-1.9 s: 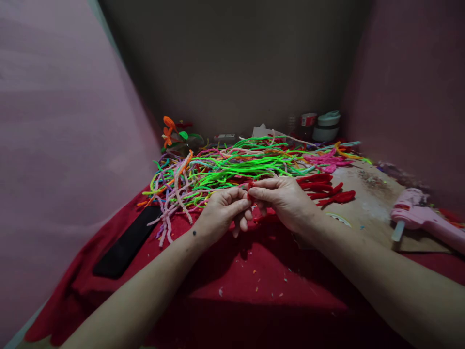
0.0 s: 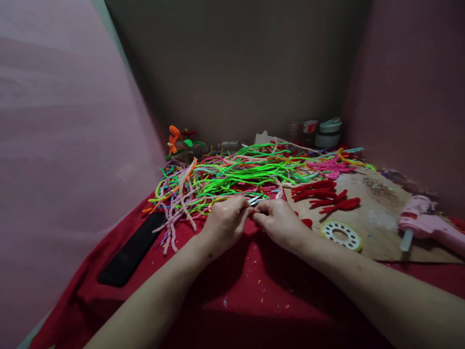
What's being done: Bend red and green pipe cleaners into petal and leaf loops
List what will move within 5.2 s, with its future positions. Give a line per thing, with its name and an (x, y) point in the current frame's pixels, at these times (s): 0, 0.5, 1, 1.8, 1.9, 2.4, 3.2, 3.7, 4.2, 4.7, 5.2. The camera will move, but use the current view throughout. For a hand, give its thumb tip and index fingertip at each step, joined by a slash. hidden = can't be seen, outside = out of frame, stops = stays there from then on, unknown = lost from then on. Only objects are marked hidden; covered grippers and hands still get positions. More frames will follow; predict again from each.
short folded red pipe cleaner: (251, 210) (246, 200) (241, 190) (256, 193) (256, 193) (257, 194) (260, 195) (260, 196) (259, 197) (257, 200) (256, 203)
left hand: (253, 209)/(251, 215) (251, 212)/(251, 218) (243, 223)/(247, 227) (249, 223)/(248, 231) (249, 223)/(248, 231) (248, 201)/(244, 205) (258, 210)/(254, 217) (253, 208)/(250, 220) (254, 210)/(253, 216) (248, 211)/(252, 213) (257, 201)/(257, 200)
right hand: (252, 215)/(259, 224) (249, 219)/(256, 228) (248, 229)/(253, 235) (248, 235)/(250, 236) (246, 235)/(250, 237) (249, 214)/(258, 220) (255, 201)/(259, 202) (254, 202)/(256, 204) (252, 205)/(258, 210) (252, 218)/(263, 221) (252, 213)/(257, 217)

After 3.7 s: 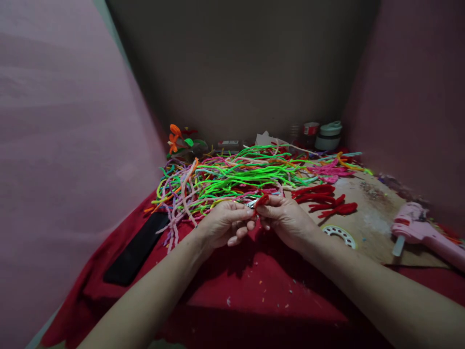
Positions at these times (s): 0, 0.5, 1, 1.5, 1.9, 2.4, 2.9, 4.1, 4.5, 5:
short folded red pipe cleaner: (262, 202) (261, 202) (259, 204) (257, 207) (255, 214) (253, 217) (254, 218) (252, 207) (258, 200) (259, 209)
left hand: (255, 212)/(252, 224) (256, 214)/(255, 220) (250, 216)/(253, 216) (259, 206)/(258, 204) (258, 207)/(253, 211) (256, 210)/(253, 214) (255, 208)/(252, 215) (245, 196)/(242, 203) (260, 212)/(255, 218) (263, 215)/(255, 224)
right hand: (256, 208)/(258, 209) (255, 210)/(259, 214) (253, 222)/(264, 225) (254, 217)/(258, 221) (253, 218)/(260, 227) (255, 220)/(258, 232) (257, 224)/(262, 229) (253, 218)/(262, 226) (259, 207)/(261, 211) (260, 202)/(266, 212)

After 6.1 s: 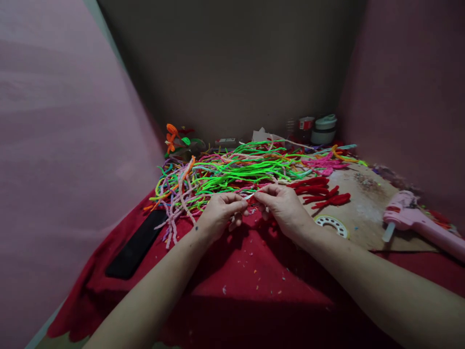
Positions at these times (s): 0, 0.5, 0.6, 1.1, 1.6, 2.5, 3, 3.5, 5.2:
left hand: (250, 203)/(247, 212) (251, 206)/(250, 210) (251, 206)/(250, 210) (251, 204)/(250, 205) (253, 213)/(257, 210) (250, 205)/(248, 208) (249, 202)/(247, 205) (246, 198)/(242, 203) unknown
right hand: (255, 195)/(259, 201) (251, 200)/(256, 208) (251, 201)/(257, 209) (250, 201)/(256, 210) (252, 201)/(260, 208) (253, 194)/(253, 204) (252, 193)/(257, 206) (265, 181)/(260, 188) (250, 200)/(253, 207)

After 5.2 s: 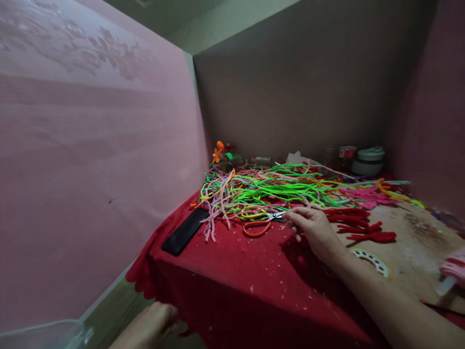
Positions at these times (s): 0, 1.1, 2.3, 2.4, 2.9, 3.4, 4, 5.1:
long red pipe cleaner: hidden hidden hidden hidden (225, 143) (293, 226) (294, 228) (284, 215)
right hand: (285, 212)/(286, 220) (276, 222)/(276, 234) (276, 222)/(275, 233) (276, 222)/(275, 233) (274, 218)/(270, 224) (263, 241)/(259, 249) (261, 250)/(254, 250) (315, 195)/(315, 197)

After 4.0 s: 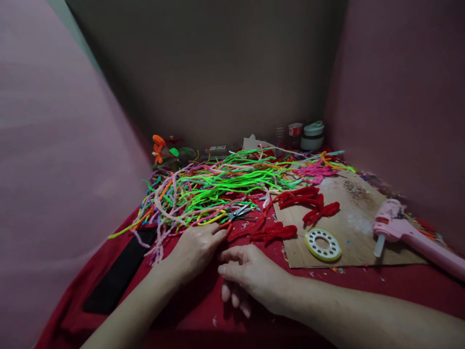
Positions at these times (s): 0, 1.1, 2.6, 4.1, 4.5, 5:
long red pipe cleaner: (256, 226) (239, 222) (230, 252) (198, 194) (196, 196) (205, 203)
left hand: (220, 243)/(220, 245) (218, 249)/(223, 252) (153, 236)/(145, 256) (240, 196)/(239, 199) (237, 196)/(237, 199) (219, 227)/(223, 226)
right hand: (220, 273)/(212, 274) (268, 189)/(268, 194) (306, 204)/(302, 211) (248, 198)/(248, 205) (249, 202)/(247, 204) (264, 189)/(266, 191)

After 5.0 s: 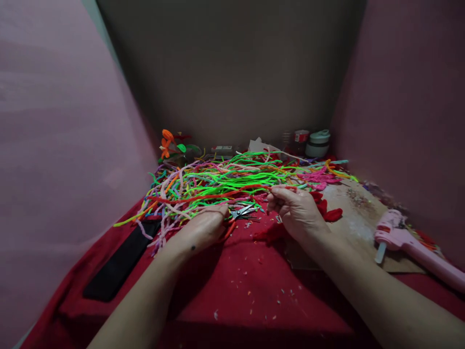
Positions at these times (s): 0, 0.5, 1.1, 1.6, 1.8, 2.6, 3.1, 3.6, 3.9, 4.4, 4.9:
long red pipe cleaner: (214, 198) (219, 185) (232, 191) (234, 195) (234, 195) (236, 199) (237, 200) (242, 202) stops
scissors with red and yellow handles: (232, 215) (229, 211) (237, 206) (237, 206) (237, 206) (235, 206) (237, 207) stops
left hand: (224, 224)/(227, 223) (217, 217)/(223, 212) (226, 213)/(231, 203) (224, 212)/(228, 202) (224, 212)/(228, 202) (225, 212)/(228, 201) (225, 213)/(229, 201) (229, 219)/(234, 212) (230, 218)/(233, 213) (229, 220)/(235, 214) (227, 218)/(233, 210)
right hand: (273, 189)/(275, 191) (276, 188)/(278, 192) (276, 186)/(278, 190) (271, 192)/(271, 196) (270, 193)/(271, 196) (269, 194)/(268, 197) (268, 195)/(268, 201) (269, 194)/(270, 200) (269, 196)/(270, 201) (268, 197)/(268, 202) (270, 192)/(271, 198)

